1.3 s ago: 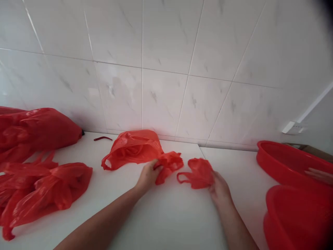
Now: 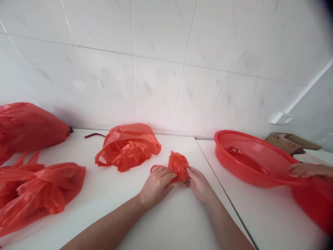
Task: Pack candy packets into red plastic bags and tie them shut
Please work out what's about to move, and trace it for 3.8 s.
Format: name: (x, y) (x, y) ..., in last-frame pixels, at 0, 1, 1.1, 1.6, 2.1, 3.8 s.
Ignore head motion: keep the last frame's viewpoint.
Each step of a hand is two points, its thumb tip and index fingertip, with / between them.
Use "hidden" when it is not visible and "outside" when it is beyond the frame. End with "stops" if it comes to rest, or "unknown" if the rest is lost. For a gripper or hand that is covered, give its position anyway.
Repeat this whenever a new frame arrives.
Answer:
red plastic bag: (177, 167) (170, 162) (171, 165) (177, 162) (179, 183) (184, 199)
left hand: (173, 182)/(176, 177) (165, 173)/(167, 175) (166, 174)/(167, 177) (152, 161)/(151, 161) (165, 174)/(175, 164) (175, 192)/(182, 196)
right hand: (187, 167)/(183, 170) (178, 168)/(175, 165) (170, 175)/(170, 173) (203, 165)/(203, 165) (192, 168)/(193, 173) (189, 198)/(188, 193)

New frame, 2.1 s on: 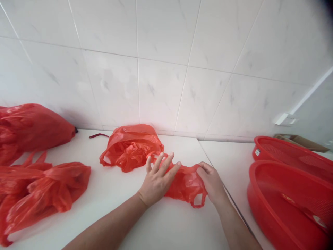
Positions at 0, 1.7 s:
red plastic bag: (183, 183) (188, 200)
left hand: (168, 175)/(179, 164) (179, 192)/(187, 196)
right hand: (196, 169)/(197, 174) (193, 198)/(192, 194)

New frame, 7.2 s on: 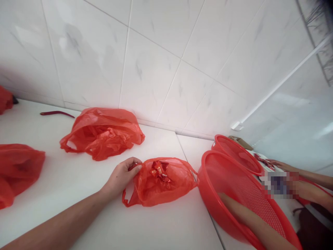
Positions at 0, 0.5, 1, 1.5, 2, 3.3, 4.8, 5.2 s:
red plastic bag: (164, 182) (163, 181) (161, 181) (162, 182) (163, 182) (176, 170) (169, 179) (167, 181)
red plastic colander: (245, 200) (245, 200) (245, 200) (257, 208) (253, 206) (232, 181) stops
left hand: (142, 166)/(143, 167) (142, 166)/(143, 168) (141, 166)/(143, 168) (143, 166)/(143, 168) (143, 167)/(143, 168) (145, 127)/(160, 118) (166, 152)/(165, 156) (165, 156)/(165, 160)
right hand: (215, 188)/(214, 189) (203, 168)/(202, 165) (211, 162)/(208, 164) (218, 224)/(209, 200) (215, 193)/(214, 179) (222, 135)/(217, 142) (188, 145)/(170, 151) (171, 156)/(166, 154)

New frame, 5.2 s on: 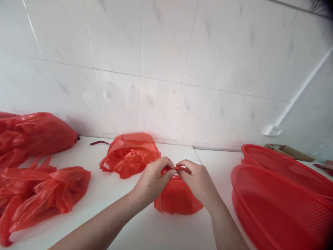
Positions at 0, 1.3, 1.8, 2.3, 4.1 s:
red plastic bag: (177, 195) hidden (170, 193) (172, 189) hidden

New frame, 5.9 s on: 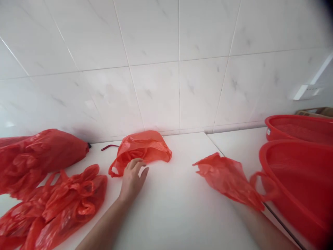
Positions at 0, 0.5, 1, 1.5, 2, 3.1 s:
red plastic bag: hidden (180, 192) (185, 179) (182, 182) (180, 180) (191, 197)
left hand: (148, 169)/(147, 167) (187, 218)/(182, 175) (153, 175)/(150, 164) (151, 172)/(154, 174) (162, 176)/(167, 176) (188, 219)/(197, 205)

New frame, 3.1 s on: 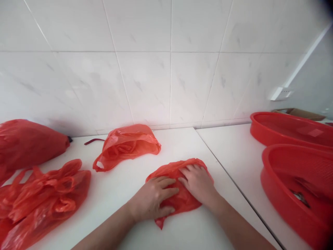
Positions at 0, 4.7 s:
red plastic bag: (177, 187) (189, 181)
left hand: (173, 208)/(181, 194) (156, 171)/(155, 172)
right hand: (182, 176)/(179, 171) (213, 170)/(209, 166)

